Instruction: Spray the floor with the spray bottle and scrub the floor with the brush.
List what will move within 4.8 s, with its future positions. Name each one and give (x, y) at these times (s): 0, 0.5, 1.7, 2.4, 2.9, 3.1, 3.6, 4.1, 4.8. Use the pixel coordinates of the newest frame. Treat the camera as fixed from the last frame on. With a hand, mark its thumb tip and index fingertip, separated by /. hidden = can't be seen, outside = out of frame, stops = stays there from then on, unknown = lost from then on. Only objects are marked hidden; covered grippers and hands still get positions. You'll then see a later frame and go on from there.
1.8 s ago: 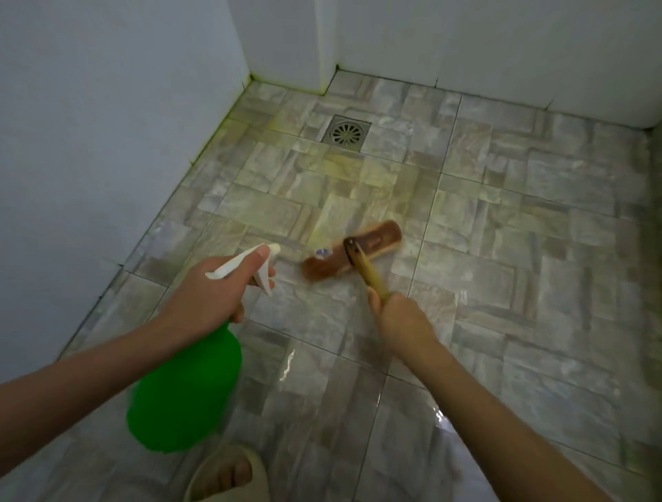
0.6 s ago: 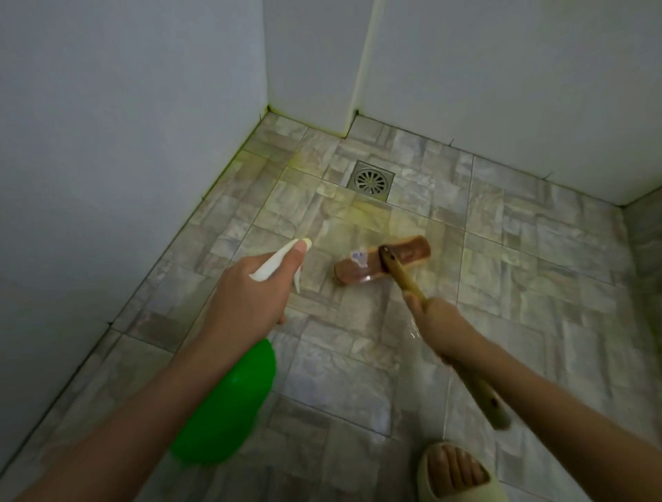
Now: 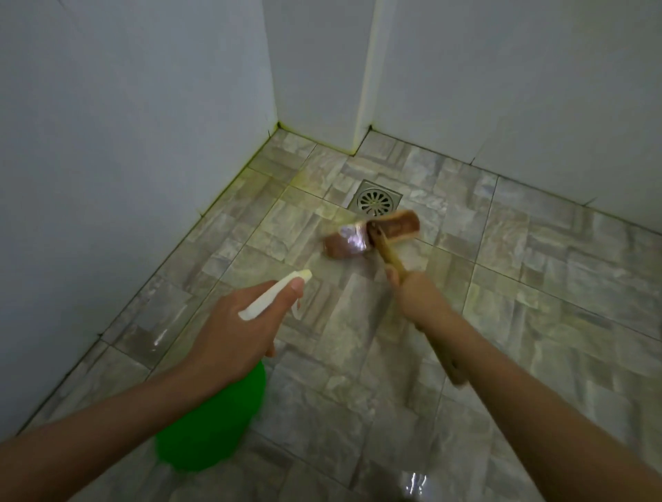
green spray bottle: (225, 393) (318, 386) (463, 436) (494, 464) (523, 465) (533, 446) (530, 393) (510, 351) (441, 339)
brown scrub brush with wooden handle: (379, 238) (389, 216) (583, 376) outside outside outside outside outside (552, 208)
left hand: (298, 271)/(307, 290) (353, 246)/(361, 277) (513, 318)/(503, 354) (574, 354)/(548, 384) (612, 345)/(586, 385) (618, 326)/(584, 360) (569, 279)/(576, 304) (553, 255)/(533, 295) (505, 228)/(486, 267)
right hand: (386, 267)/(393, 296) (398, 244)/(409, 271) (595, 428)/(600, 484) outside outside outside outside outside/(660, 333) (560, 226)/(555, 256)

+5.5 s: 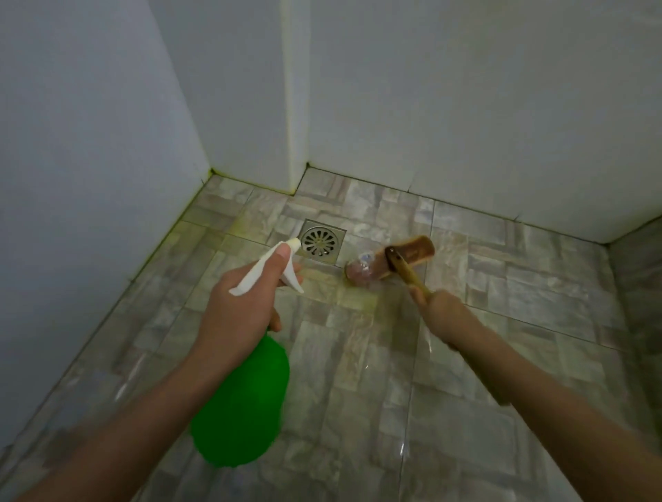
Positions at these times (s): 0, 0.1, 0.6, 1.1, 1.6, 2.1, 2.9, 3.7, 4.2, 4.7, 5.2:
green spray bottle: (250, 377) (240, 383) (208, 372) (157, 390) (68, 425) (70, 424) (49, 457) outside outside outside outside
brown scrub brush with wooden handle: (396, 262) (379, 226) (338, 196) (308, 209) (184, 215) (192, 220) (222, 219) (230, 291) (152, 304) (167, 237) (217, 229)
left hand: (281, 239)/(305, 269) (272, 244)/(295, 278) (220, 243)/(253, 267) (163, 249)/(198, 261) (49, 282)/(109, 296) (51, 283)/(113, 288) (43, 301)/(96, 305) outside/(7, 386) outside/(27, 416) outside/(13, 384) outside/(50, 348)
right hand: (407, 282)/(424, 314) (387, 244)/(404, 273) (342, 211)/(354, 238) (317, 228)/(336, 252) (206, 221)/(238, 238) (219, 226)/(239, 240) (241, 222)/(269, 230) (258, 295)/(295, 311) (191, 305)/(234, 309) (196, 247)/(230, 257) (247, 233)/(274, 244)

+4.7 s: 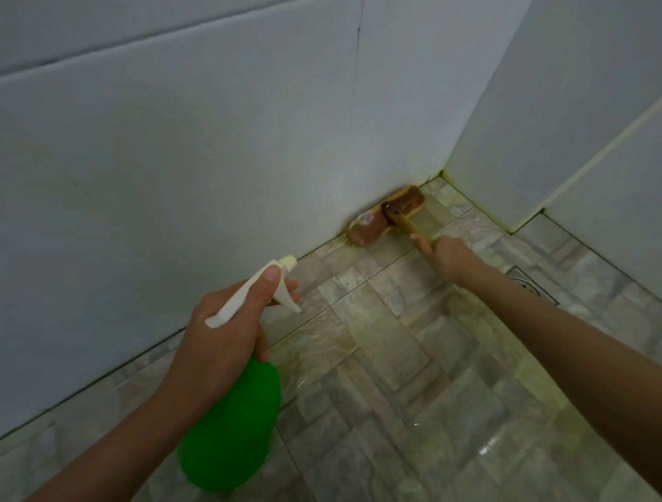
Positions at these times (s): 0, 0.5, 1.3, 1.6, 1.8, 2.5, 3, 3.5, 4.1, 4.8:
green spray bottle: (241, 400) (281, 382) (300, 376) (280, 380) (278, 389) (237, 419) (168, 490) outside outside (326, 499)
brown scrub brush with wooden handle: (393, 215) (438, 231) (436, 196) (489, 244) (441, 207) (412, 286) (372, 314) (345, 321) (425, 329) (493, 337)
left hand: (266, 265)/(302, 286) (306, 255)/(338, 275) (329, 255)/(355, 270) (304, 251)/(337, 271) (310, 262)/(336, 279) (269, 273)/(305, 291) (208, 320)/(245, 343) (219, 352)/(253, 374) (300, 377)/(328, 397) (402, 347)/(415, 378)
right hand: (411, 237)/(435, 263) (465, 250)/(485, 276) (473, 230)/(438, 191) (537, 290)/(496, 244) (477, 248)/(442, 206) (460, 334)/(419, 284) (422, 358)/(378, 308) (394, 364)/(348, 314) (457, 394)/(429, 327) (501, 387)/(497, 320)

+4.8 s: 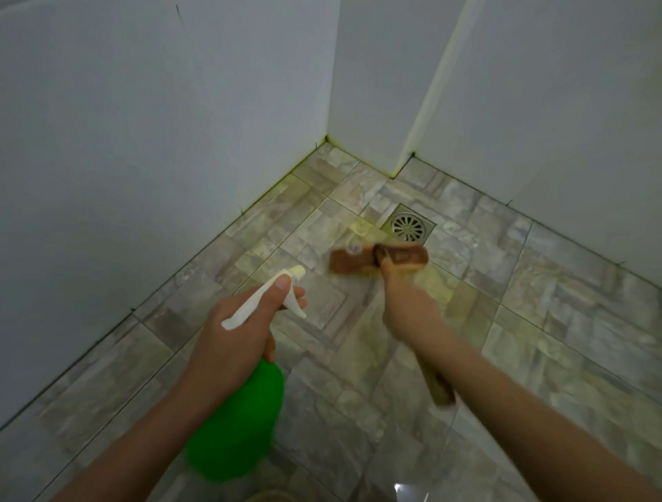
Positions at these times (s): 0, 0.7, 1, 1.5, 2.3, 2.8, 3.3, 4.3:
green spray bottle: (244, 400) (302, 428) (295, 398) (298, 387) (399, 429) (481, 459) (563, 473) (557, 471)
brown scrub brush with wooden handle: (383, 260) (437, 323) (497, 366) (465, 333) (546, 346) (636, 396) outside outside
left hand: (280, 268)/(305, 295) (370, 303)/(367, 314) (352, 285)/(345, 301) (349, 279)/(346, 301) (478, 335)/(472, 362) (609, 400)/(561, 424) outside/(648, 420) (657, 405)/(626, 423)
right hand: (396, 296)/(383, 246) (467, 373)/(439, 313) (541, 436)/(514, 367) (507, 393)/(478, 333) (558, 411)/(550, 344) (644, 460)/(640, 388) outside outside

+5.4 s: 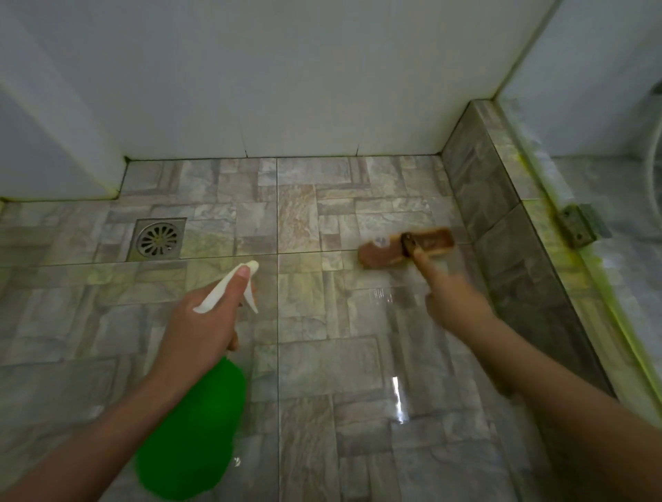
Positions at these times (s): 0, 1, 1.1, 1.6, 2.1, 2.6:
green spray bottle: (203, 404) (195, 368) (187, 372) (126, 388) (32, 463) outside
brown scrub brush with wooden handle: (411, 248) (377, 204) (363, 165) (288, 222) (237, 274) (171, 284)
left hand: (239, 262)/(260, 286) (213, 241)/(241, 274) (210, 243)/(236, 267) (133, 248)/(175, 269) (26, 306)/(76, 313) outside
right hand: (432, 288)/(413, 237) (396, 243)/(377, 194) (373, 199)/(360, 156) (324, 257)/(285, 216) (284, 297)/(232, 265) (220, 309)/(168, 277)

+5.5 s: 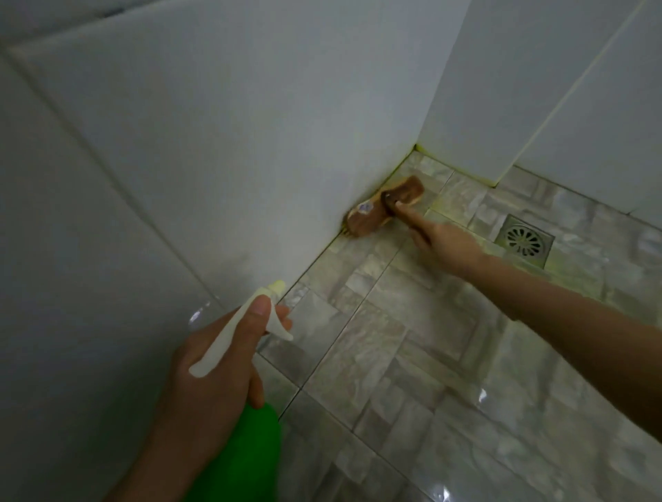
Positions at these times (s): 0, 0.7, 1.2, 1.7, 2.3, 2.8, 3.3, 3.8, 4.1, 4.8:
green spray bottle: (243, 443) (332, 387) (377, 361) (392, 359) (433, 385) (472, 425) (534, 477) outside outside outside
brown scrub brush with wooden handle: (391, 206) (389, 200) (420, 168) (432, 183) (499, 221) (521, 242) (514, 310) (623, 428) (575, 314) outside
left hand: (250, 313)/(271, 332) (337, 247)/(337, 276) (387, 220)/(366, 268) (398, 215)/(366, 266) (432, 227)/(398, 272) (491, 255)/(425, 300) (508, 277)/(508, 294) (548, 327)/(564, 342) (593, 341)/(585, 368) (623, 434)/(633, 470)
right hand: (411, 229)/(396, 200) (422, 211)/(396, 188) (446, 180)/(425, 160) (457, 191)/(432, 172) (534, 234)/(503, 214) (549, 261)/(520, 234) (544, 341)/(513, 302) (660, 477)/(636, 412) (593, 350)/(570, 305) outside

